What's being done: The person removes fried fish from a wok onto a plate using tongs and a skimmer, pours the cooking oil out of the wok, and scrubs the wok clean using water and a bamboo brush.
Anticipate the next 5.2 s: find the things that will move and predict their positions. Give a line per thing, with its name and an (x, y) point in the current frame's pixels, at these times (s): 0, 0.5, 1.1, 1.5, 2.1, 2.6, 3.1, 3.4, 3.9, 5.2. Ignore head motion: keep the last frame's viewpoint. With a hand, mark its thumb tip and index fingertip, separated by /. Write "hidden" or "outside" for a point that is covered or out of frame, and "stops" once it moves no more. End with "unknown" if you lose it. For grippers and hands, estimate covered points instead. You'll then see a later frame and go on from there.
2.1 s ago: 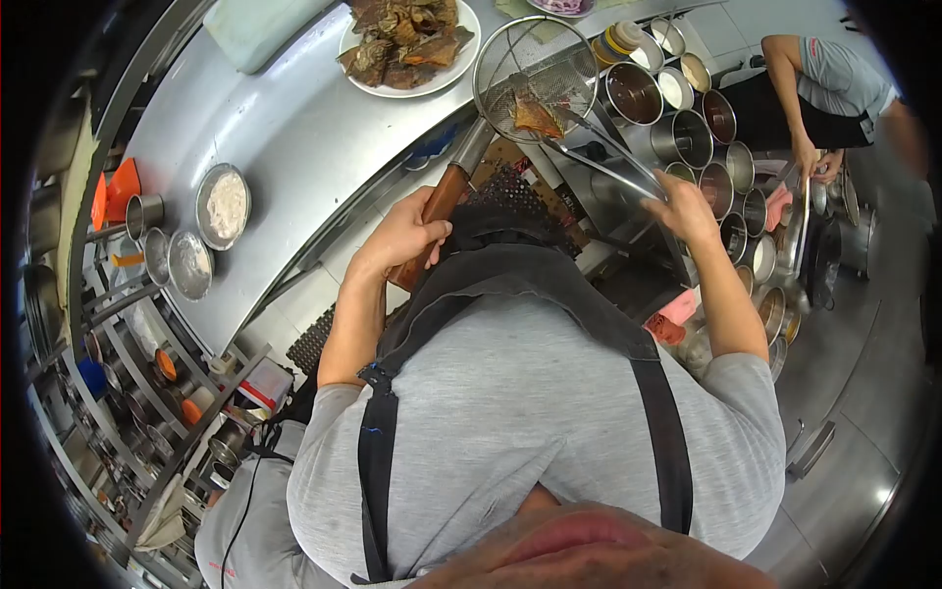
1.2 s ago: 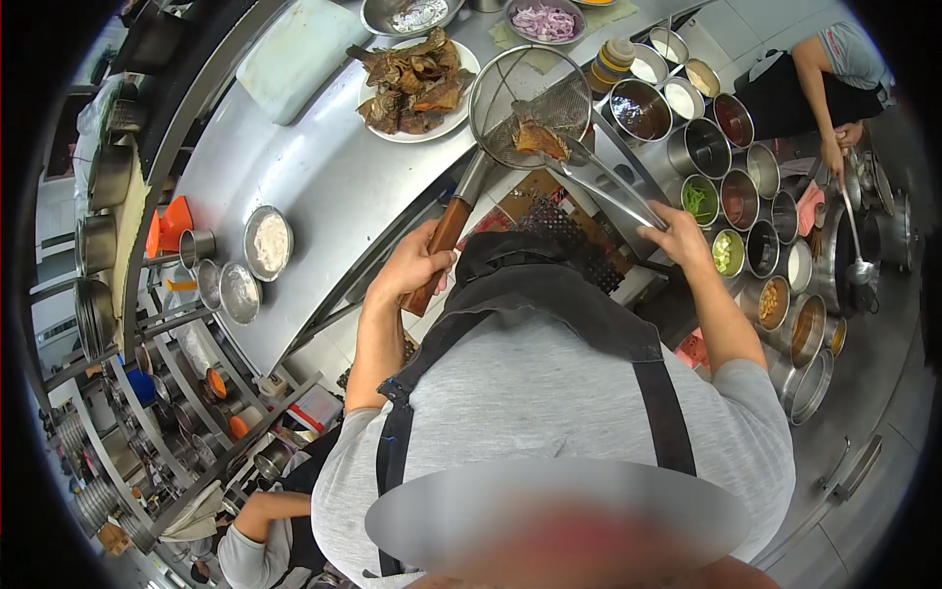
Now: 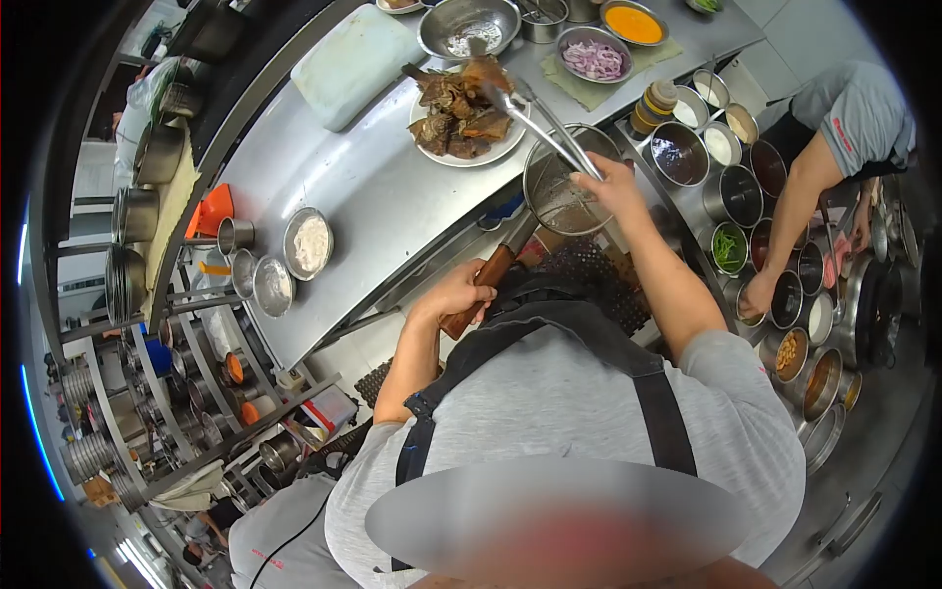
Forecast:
wire skimmer with wooden handle: (556, 197) (563, 202) (562, 204) (589, 206) (764, 320) (808, 445) (787, 439) (786, 430) (752, 402) (741, 402)
metal tongs: (545, 127) (545, 138) (546, 132) (661, 219) (772, 363) (669, 473) (650, 511) (672, 499) (700, 457) (808, 451)
left hand: (495, 295)/(495, 280) (486, 293)/(487, 280) (488, 293)/(489, 281) (512, 292)/(520, 272) (711, 306)/(725, 302) (791, 435)/(800, 430) (769, 436)/(784, 435) (766, 423)/(784, 421) (749, 391)/(745, 387) (804, 455)/(792, 438)
right hand: (574, 177)/(579, 159) (574, 192)/(583, 172) (588, 175)/(597, 142) (665, 278)/(685, 252) (727, 391)/(751, 399) (630, 463)/(634, 481) (617, 508)/(617, 521) (637, 499)/(643, 515) (669, 460)/(674, 477) (631, 487)/(627, 484)

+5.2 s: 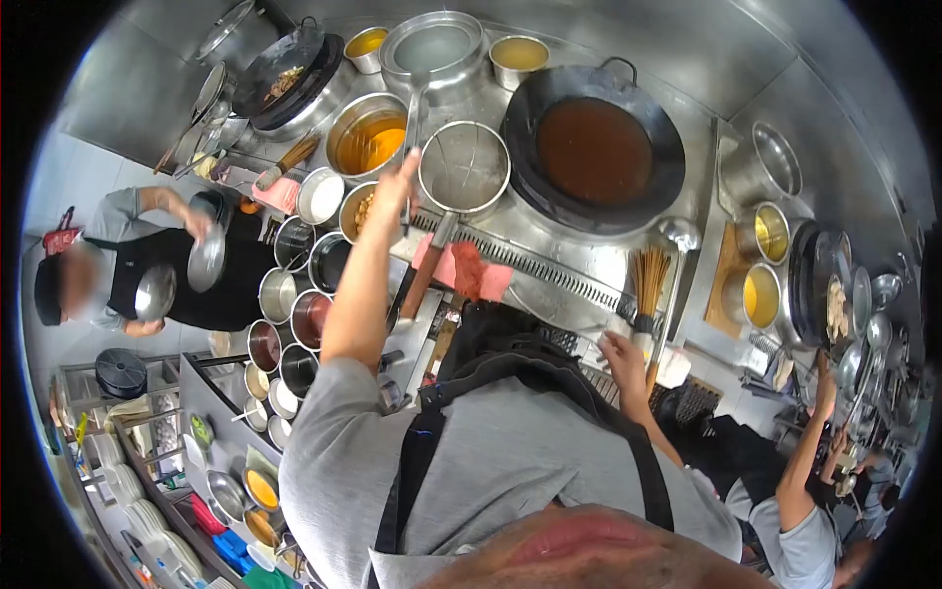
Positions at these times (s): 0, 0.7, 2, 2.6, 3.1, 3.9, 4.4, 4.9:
metal tongs: (412, 140) (429, 57) (389, 426) hidden hidden hidden hidden hidden
left hand: (416, 151)/(421, 177) (426, 65)/(417, 65) (387, 456)/(387, 452) (420, 319)/(424, 324) (452, 356)/(454, 352) (484, 337)/(487, 328) (472, 299)/(473, 289) (490, 284)/(492, 275)
right hand: (602, 343)/(605, 334) (587, 376)/(593, 385) (605, 398)/(610, 390) (604, 410)/(614, 402) (594, 424)/(604, 422) (537, 513)/(539, 514) (538, 531)/(540, 533) (534, 542)/(535, 544)

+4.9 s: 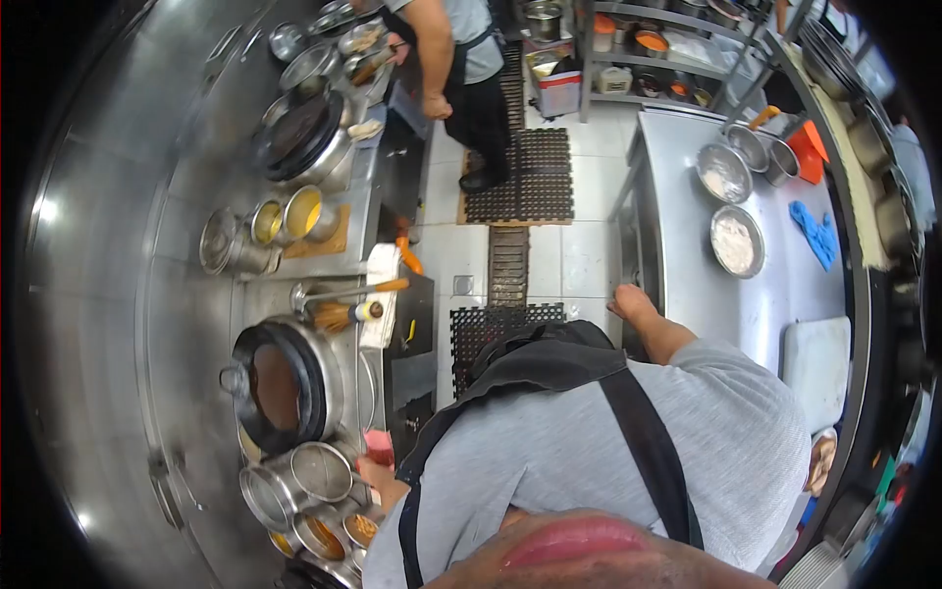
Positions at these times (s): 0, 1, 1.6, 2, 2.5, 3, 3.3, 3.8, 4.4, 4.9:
dark red cloth: (378, 459) (370, 444) (335, 265) (420, 282) (436, 314) (440, 317) (434, 289) (424, 305) (440, 297) (424, 308)
left hand: (359, 453)/(358, 450) (364, 437)/(364, 435) (322, 265)/(324, 242) (409, 288)/(424, 257) (440, 318)/(414, 306) (443, 325)/(423, 293) (422, 310)/(412, 299) (397, 317)/(387, 300) (408, 321)/(398, 309) (386, 308)/(381, 280)
right hand: (610, 307)/(618, 301) (633, 321)/(641, 317) (590, 291)/(596, 283) (599, 322)/(605, 315) (426, 308)/(417, 294) (438, 323)/(425, 316) (425, 296)/(408, 275) (450, 304)/(424, 299) (454, 286)/(435, 277) (431, 322)/(418, 308)

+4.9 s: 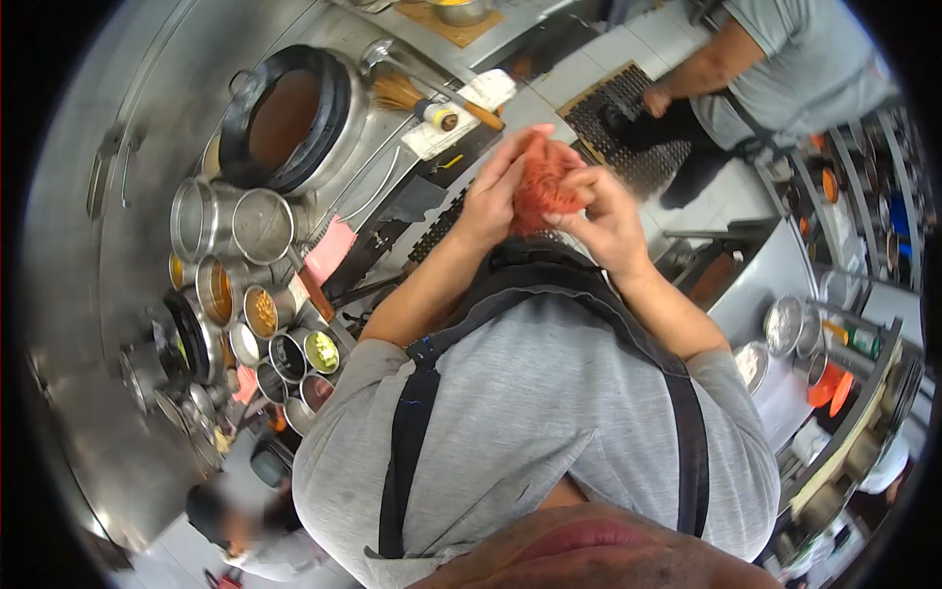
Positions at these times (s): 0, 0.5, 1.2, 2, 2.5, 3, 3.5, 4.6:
dark red cloth: (545, 186) (362, 206) (291, 175) (319, 166) (311, 167) (282, 173) (291, 167) (288, 183)
long steel ladle with wooden grip: (430, 82) (430, 82) (430, 82) (430, 82) (430, 82) (430, 82) (430, 82) (343, 26)
left hand: (533, 160)/(550, 129) (357, 194)/(363, 195) (273, 169)/(280, 176) (297, 175)/(302, 155) (315, 181)/(312, 168) (270, 181)/(271, 162) (266, 178)/(278, 166) (287, 179)/(284, 173)
right hand: (555, 213)/(558, 190) (588, 176)/(582, 164) (586, 196)/(589, 191) (320, 170)/(322, 154) (323, 147)/(310, 142) (290, 174)/(289, 161) (429, 126)/(420, 114) (388, 57)/(388, 43)

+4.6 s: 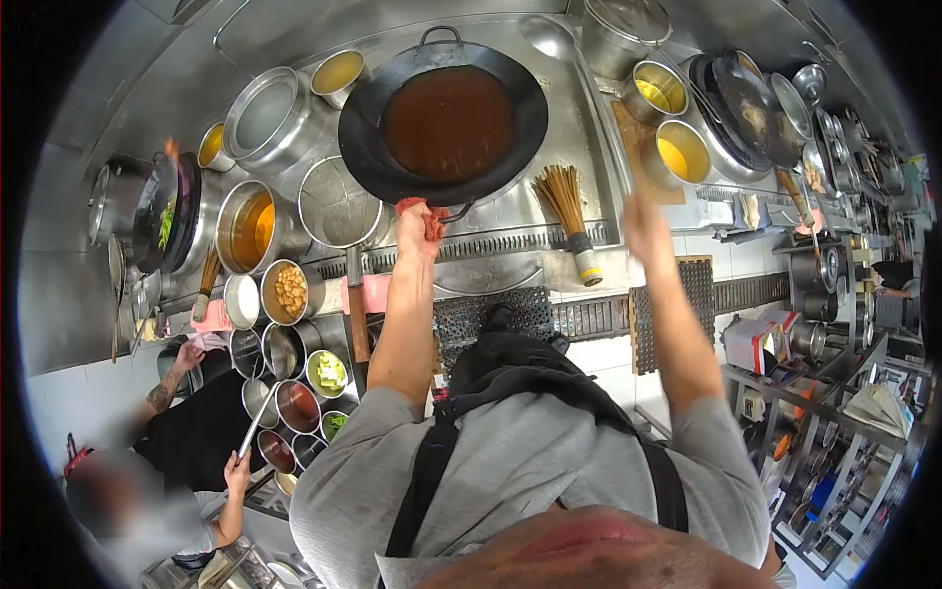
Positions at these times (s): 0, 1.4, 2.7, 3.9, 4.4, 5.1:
dark red cloth: (424, 218) (565, 376) (761, 341) (776, 326) stops
black two-handled wok: (445, 122) (687, 351) (807, 348) (808, 325) stops
long steel ladle with wooden grip: (596, 110) (763, 326) (830, 366) (821, 354) (820, 360) (819, 366)
left hand: (426, 213)/(426, 202) (574, 373)/(577, 361) (762, 343)/(763, 341) (777, 328)/(777, 325) stops
right hand: (624, 213)/(632, 194) (754, 420)/(762, 397) (818, 403)/(822, 392) (819, 363)/(820, 359) stops

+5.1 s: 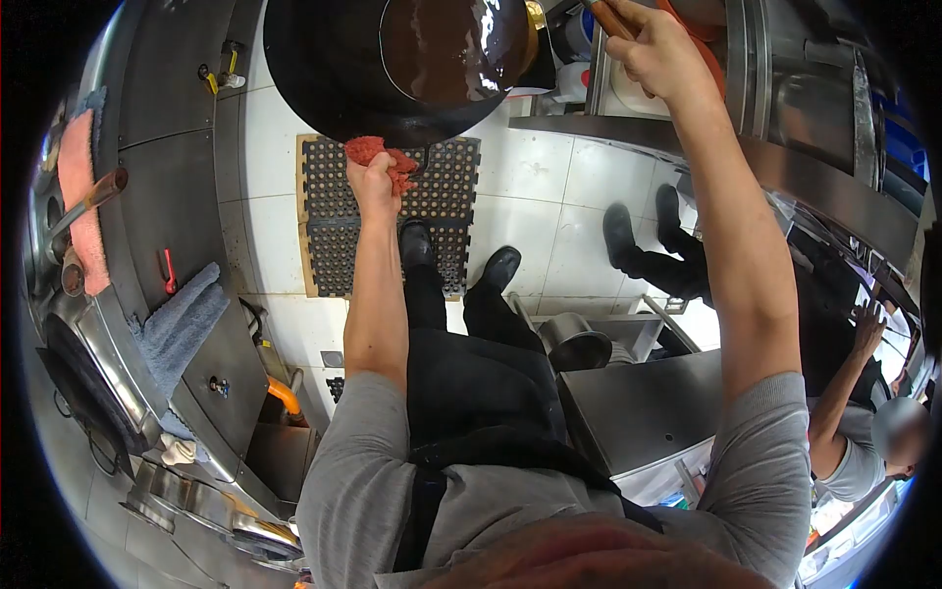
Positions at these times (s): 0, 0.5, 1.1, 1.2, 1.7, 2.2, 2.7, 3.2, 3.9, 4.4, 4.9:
dark red cloth: (380, 162) (378, 167) (374, 172) (374, 172) (375, 173) (379, 173) (381, 172) (380, 173) (396, 168) (408, 171) (398, 175)
black two-handled wok: (395, 47) (389, 51) (383, 54) (383, 54) (384, 52) (390, 51) (392, 49) (389, 48) (408, 53) (421, 57) (407, 58)
long steel ladle with wooden grip: (603, 15) (599, 13) (603, 11) (605, 11) (617, 10) (627, 14) (640, 17) (650, 18) (658, 33) (659, 45) (626, 23)
left hand: (392, 158)/(379, 145) (386, 163)/(372, 149) (386, 171)/(372, 156) (387, 171)/(373, 155) (387, 169)/(371, 154) (390, 169)/(374, 153) (388, 167)/(372, 151) (392, 169)/(374, 151) (406, 166)/(388, 150) (415, 170)/(393, 156) (410, 171)/(388, 163)
right hand: (610, 38)/outside (614, 45)/(609, 3) (620, 48)/(614, 4) (620, 47)/(610, 1) (631, 46)/(623, 6) (641, 53)/(631, 7) (657, 58)/(649, 13) (664, 59)/(655, 8) (670, 73)/(660, 22) (671, 90)/(670, 36) (630, 64)/(632, 20)

